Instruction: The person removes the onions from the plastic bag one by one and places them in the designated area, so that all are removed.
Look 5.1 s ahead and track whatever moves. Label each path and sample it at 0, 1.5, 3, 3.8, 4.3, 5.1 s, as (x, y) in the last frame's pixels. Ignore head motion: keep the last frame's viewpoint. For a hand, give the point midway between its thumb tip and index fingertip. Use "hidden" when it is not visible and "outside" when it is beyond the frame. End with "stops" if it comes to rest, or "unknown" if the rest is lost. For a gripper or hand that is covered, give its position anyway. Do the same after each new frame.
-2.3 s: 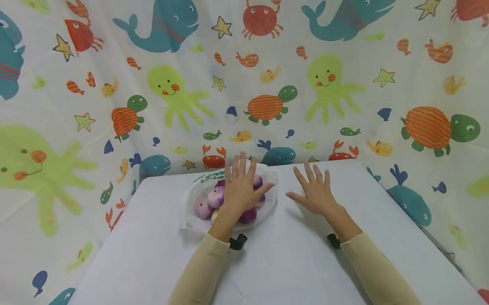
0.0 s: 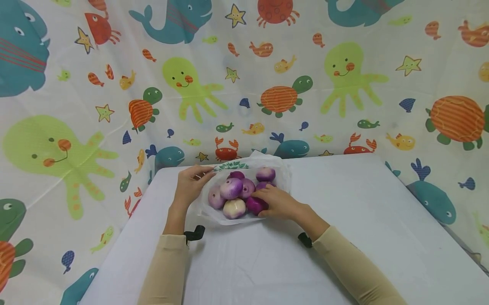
dark magenta onion: (257, 204) (295, 158) (366, 166) (372, 172) (371, 172) (365, 170)
right hand: (250, 207) (292, 156) (364, 161) (371, 169) (373, 169) (374, 157)

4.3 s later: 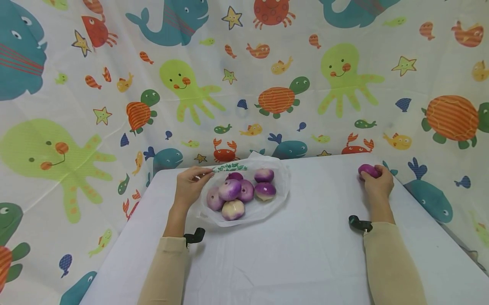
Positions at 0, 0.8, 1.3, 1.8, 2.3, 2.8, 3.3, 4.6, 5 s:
right hand: (370, 168) (371, 157) (339, 145) (299, 152) (277, 165) (265, 179) (259, 184) (255, 195) (255, 192)

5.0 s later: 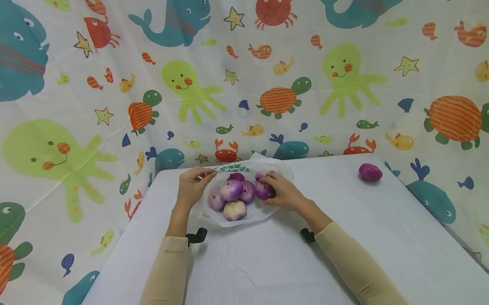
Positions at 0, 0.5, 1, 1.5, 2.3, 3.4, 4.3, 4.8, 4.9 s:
glossy purple onion with a pale base: (264, 191) (265, 188) (274, 179) (285, 168) (302, 159) (327, 161) (343, 168) stops
right hand: (256, 192) (257, 190) (266, 181) (277, 170) (294, 159) (322, 159) (339, 167) (341, 170) (341, 171)

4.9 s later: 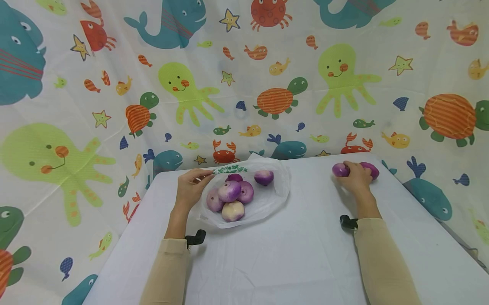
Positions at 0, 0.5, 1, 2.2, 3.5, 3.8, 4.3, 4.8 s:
right hand: (338, 170) (341, 170) (343, 169) (313, 155) (252, 188) stops

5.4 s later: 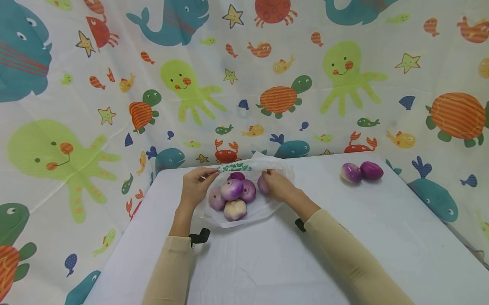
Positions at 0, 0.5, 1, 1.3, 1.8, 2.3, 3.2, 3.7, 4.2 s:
pale lilac and purple onion: (264, 184) (263, 187) (266, 189) (266, 188) (269, 184) (275, 179) (297, 165) (309, 163) (316, 163)
right hand: (261, 182) (261, 188) (262, 189) (261, 188) (263, 184) (269, 180) (291, 164) (303, 162) (310, 162)

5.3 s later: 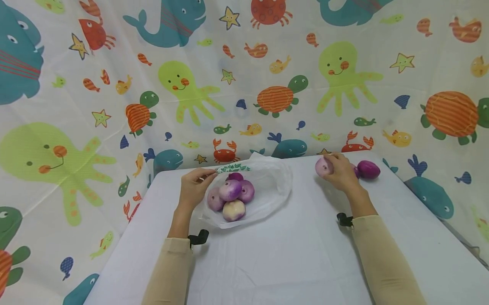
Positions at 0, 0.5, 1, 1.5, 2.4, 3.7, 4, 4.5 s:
right hand: (320, 166) (322, 168) (322, 169) (322, 170) (323, 171) (289, 164) (282, 167) (267, 172)

